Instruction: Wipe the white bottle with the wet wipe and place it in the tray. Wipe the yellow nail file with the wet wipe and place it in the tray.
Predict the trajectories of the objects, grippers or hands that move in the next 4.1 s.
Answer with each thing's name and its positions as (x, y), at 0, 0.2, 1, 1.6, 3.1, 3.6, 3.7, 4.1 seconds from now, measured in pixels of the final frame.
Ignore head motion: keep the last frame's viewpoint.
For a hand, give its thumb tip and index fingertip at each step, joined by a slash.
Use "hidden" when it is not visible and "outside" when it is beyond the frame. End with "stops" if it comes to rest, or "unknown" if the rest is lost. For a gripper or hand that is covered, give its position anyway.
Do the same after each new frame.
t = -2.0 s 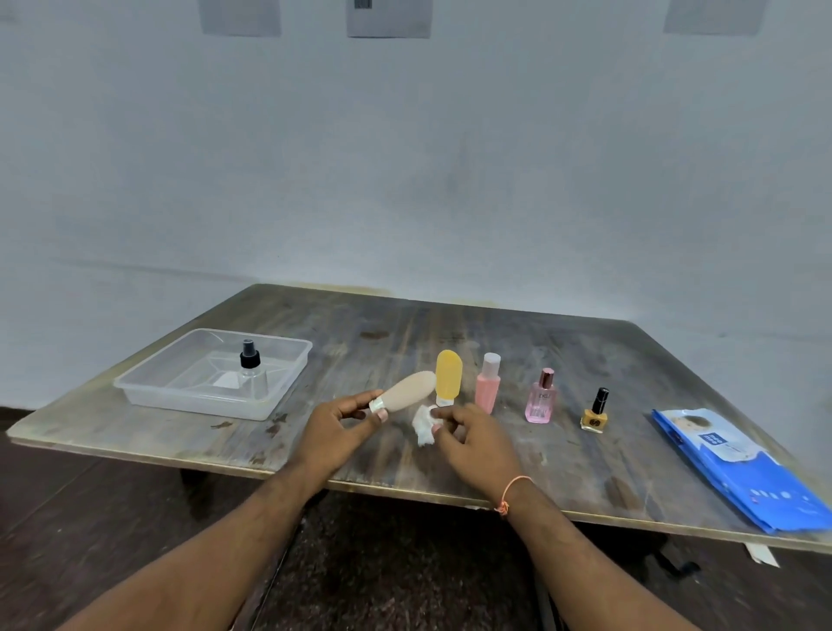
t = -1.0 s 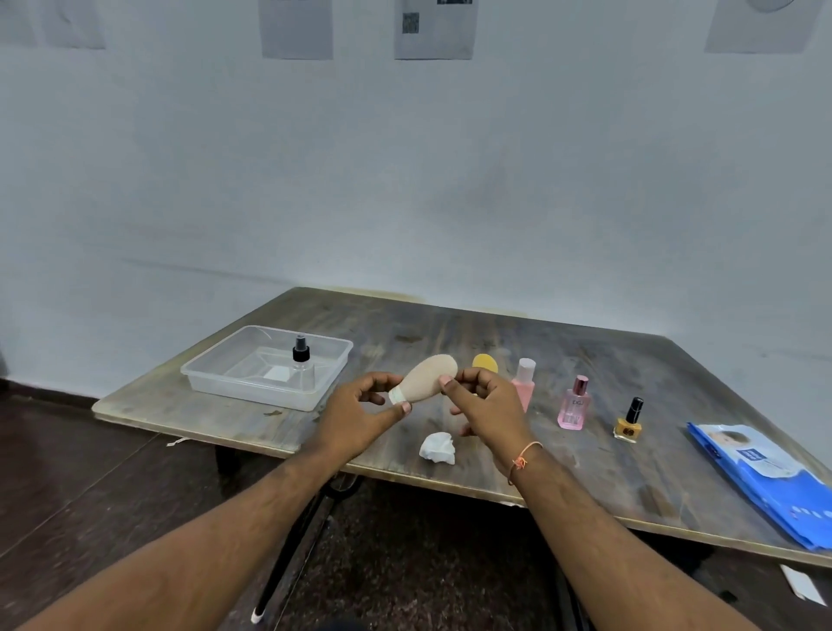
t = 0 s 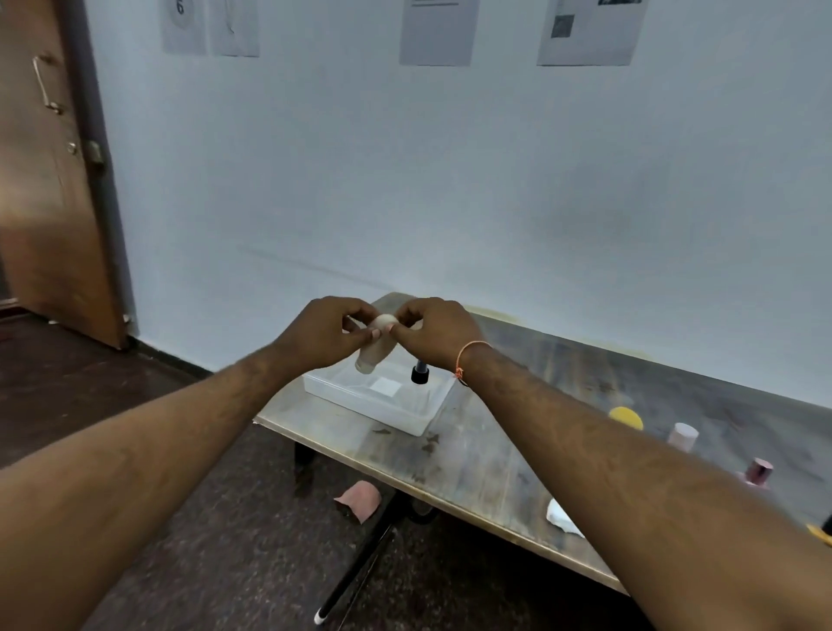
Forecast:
beige-white squeeze bottle: (377, 343) (378, 360) (387, 390) hidden (401, 389) stops
yellow oval tube with white cap: (625, 420) (625, 420) (625, 420) (625, 420) (622, 437) (585, 456) (587, 462) (597, 458)
crumpled white wet wipe: (562, 518) (562, 518) (562, 518) (562, 518) (611, 503) (612, 493) (602, 486) (561, 477)
left hand: (375, 333)/(379, 322) (372, 352)/(376, 342) (378, 380)/(382, 369) (428, 359)/(432, 337) (615, 469)/(602, 441) (579, 487)/(555, 477) (575, 489)/(554, 479) (579, 495)/(552, 487)
right hand: (389, 322)/(397, 329) (382, 339)/(394, 343) (389, 371)/(402, 369) (434, 359)/(436, 341) (626, 506)/(624, 502) (629, 501)/(626, 489) (620, 495)/(618, 484) (584, 482)/(583, 474)

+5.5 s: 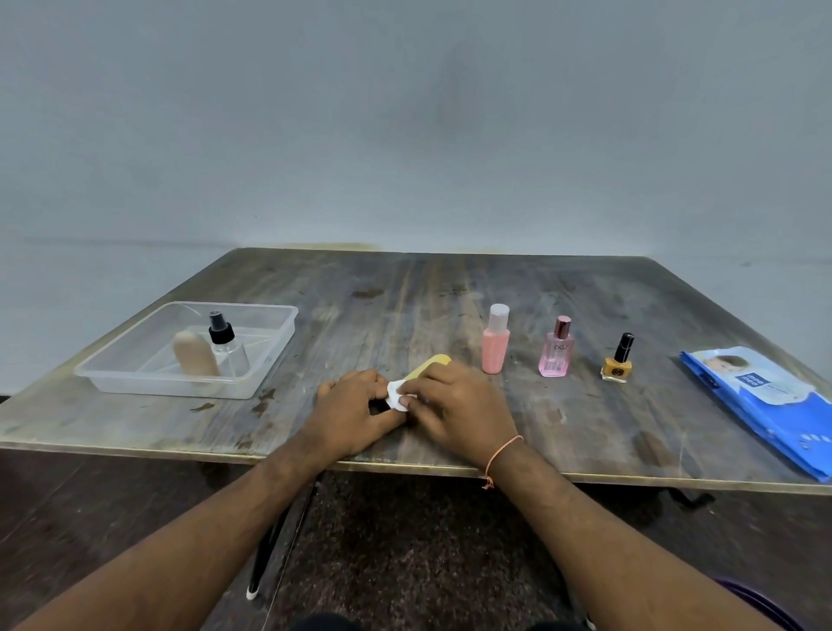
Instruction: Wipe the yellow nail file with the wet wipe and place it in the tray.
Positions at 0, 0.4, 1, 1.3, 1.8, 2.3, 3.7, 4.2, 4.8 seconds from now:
yellow oval tube with white cap: (424, 371) (413, 388) (418, 381) (422, 364) (416, 381) (416, 379) (413, 369) (412, 358) (415, 375)
crumpled white wet wipe: (399, 394) (416, 369) (436, 352) (399, 392) (431, 355) (428, 355) (425, 361) (404, 387) (419, 370)
left hand: (409, 407)/(401, 404) (412, 407)/(403, 402) (409, 406)/(409, 388) (411, 406)/(400, 401) (409, 407)/(408, 389) (409, 404)/(408, 388) (402, 393)/(397, 405) (399, 385)/(402, 394) (405, 400)/(396, 405)
right hand: (407, 397)/(404, 390) (425, 374)/(422, 367) (447, 359)/(446, 356) (409, 395)/(407, 388) (438, 365)/(438, 361) (438, 364)/(437, 360) (434, 369)/(432, 359) (415, 392)/(416, 384) (427, 377)/(425, 368)

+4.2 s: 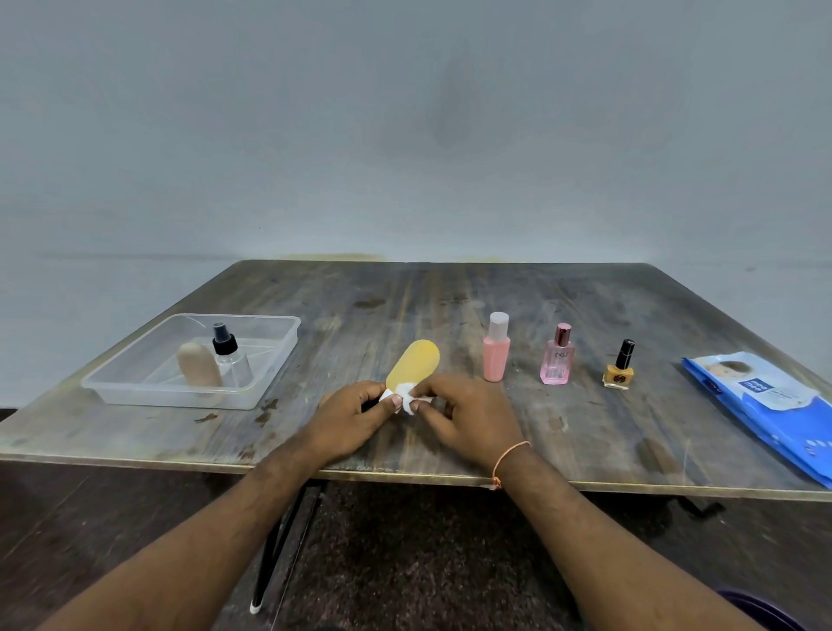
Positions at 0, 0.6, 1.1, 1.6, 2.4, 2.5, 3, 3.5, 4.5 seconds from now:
yellow oval tube with white cap: (412, 367) (416, 384) (421, 389) (415, 383) (417, 386) (417, 386) (419, 389) (424, 379) (421, 388)
crumpled white wet wipe: (404, 396) (420, 379) (440, 359) (425, 369) (445, 359) (446, 359) (435, 358) (407, 386) (442, 358)
left hand: (401, 394)/(403, 403) (407, 408)/(398, 414) (409, 412)/(408, 403) (405, 406)/(405, 407) (413, 417)/(416, 380) (414, 416)/(417, 388) (413, 416)/(418, 390) (414, 414)/(409, 411) (407, 415)/(414, 396)
right hand: (416, 401)/(417, 393) (428, 385)/(426, 377) (448, 365)/(448, 359) (437, 376)/(434, 367) (444, 364)/(450, 362) (444, 363)/(450, 360) (442, 368)/(442, 361) (420, 390)/(417, 383) (453, 366)/(451, 360)

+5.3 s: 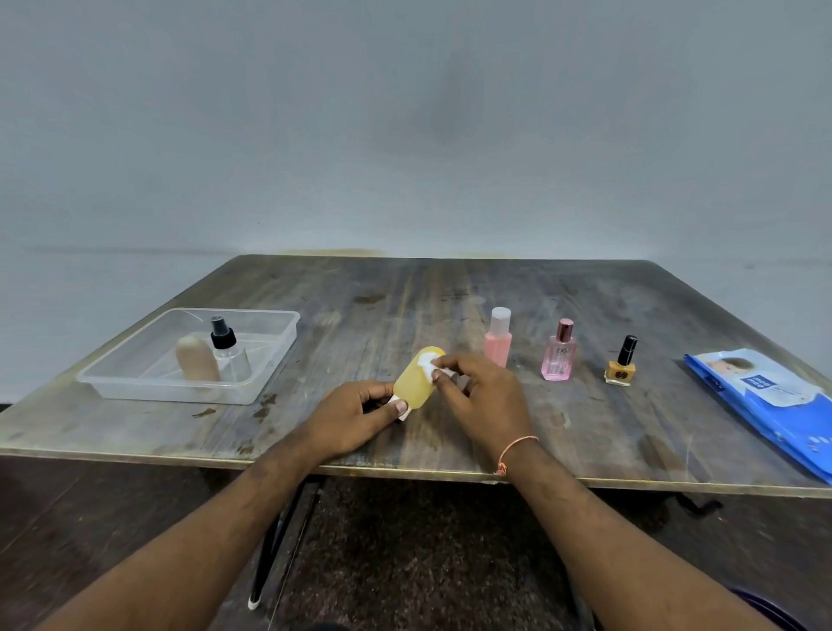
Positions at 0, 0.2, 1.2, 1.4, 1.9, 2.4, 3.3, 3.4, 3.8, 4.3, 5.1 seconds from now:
crumpled white wet wipe: (430, 366) (405, 395) (428, 365) (441, 355) (420, 379) (408, 394) (422, 374) (436, 362) (410, 390) (432, 368) (406, 393)
left hand: (407, 402)/(417, 390) (405, 399)/(414, 391) (393, 394)/(407, 389) (394, 395)/(407, 390) (393, 388)/(406, 395) (399, 397)/(413, 398) (410, 398)/(419, 392) (411, 401)/(418, 396) (412, 400)/(418, 399) (411, 399)/(417, 402) (390, 391)/(408, 390)
right hand: (438, 373)/(436, 365) (415, 403)/(412, 394) (440, 371)/(437, 363) (449, 363)/(448, 357) (432, 386)/(430, 378) (421, 398)/(417, 390) (434, 381)/(431, 375) (445, 369)/(445, 367) (422, 396)/(418, 390) (440, 377)/(440, 374) (418, 400)/(415, 393)

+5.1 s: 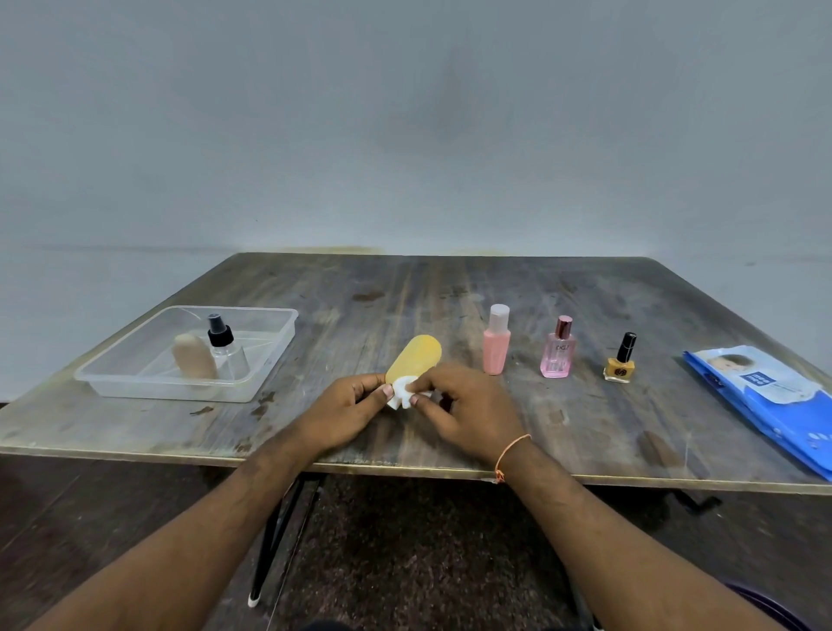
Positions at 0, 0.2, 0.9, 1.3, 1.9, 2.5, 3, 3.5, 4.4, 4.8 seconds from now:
yellow oval tube with white cap: (413, 363) (410, 366) (405, 360) (409, 375) (414, 375) (416, 391) (410, 393) (416, 392) (415, 384) (418, 390)
crumpled white wet wipe: (404, 390) (420, 366) (430, 371) (462, 352) (450, 354) (434, 373) (418, 384) (429, 374) (404, 392) (444, 376)
left hand: (388, 389)/(406, 388) (389, 386)/(406, 390) (391, 390)/(392, 366) (394, 406)/(388, 362) (394, 399)/(393, 361) (404, 408)/(401, 370) (407, 415)/(407, 379) (405, 416)/(404, 372) stops
right hand: (417, 397)/(413, 390) (434, 374)/(431, 368) (433, 376)/(435, 372) (463, 358)/(464, 347) (458, 362)/(447, 344) (442, 385)/(430, 373) (422, 390)/(415, 371) (432, 373)/(430, 366) (412, 396)/(408, 386) (444, 372)/(450, 373)

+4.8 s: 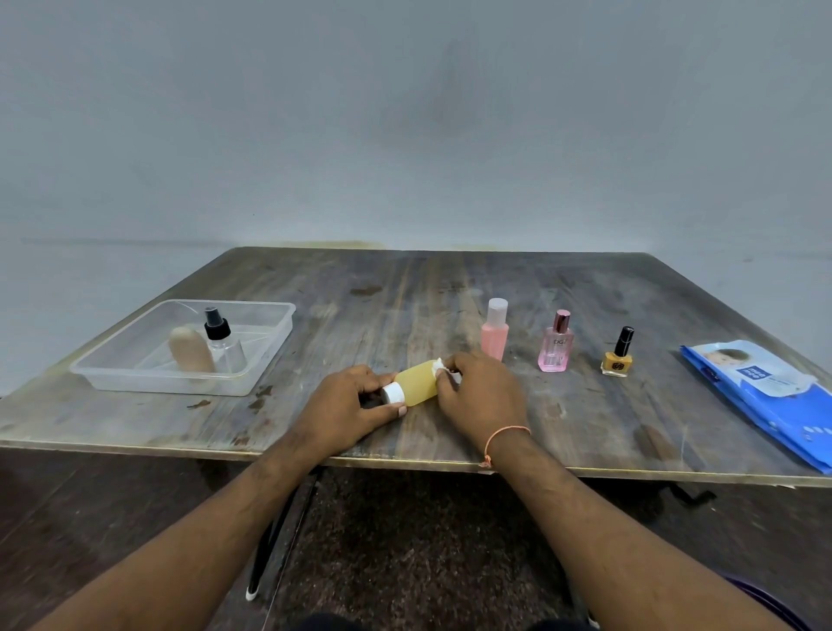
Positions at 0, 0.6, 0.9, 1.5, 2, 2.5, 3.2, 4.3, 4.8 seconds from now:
yellow oval tube with white cap: (416, 384) (410, 382) (416, 381) (394, 345) (400, 342) (224, 290) (126, 325) (153, 354) (140, 353)
crumpled white wet wipe: (442, 370) (427, 391) (448, 368) (426, 392) (426, 392) hidden hidden hidden hidden
left hand: (403, 405)/(399, 368) (403, 401)/(402, 373) (395, 396)/(396, 372) (373, 373)/(369, 348) (377, 384)/(372, 343) (217, 283)/(223, 255) (122, 317)/(119, 302) (129, 355)/(147, 324) (129, 347)/(143, 311)
right hand: (442, 365)/(447, 367) (418, 391)/(425, 386) (450, 365)/(452, 370) (440, 369)/(444, 370) (422, 337)/(421, 335) (246, 271)/(239, 267) (120, 288)/(134, 297) (133, 325)/(154, 325) (148, 306)/(148, 283)

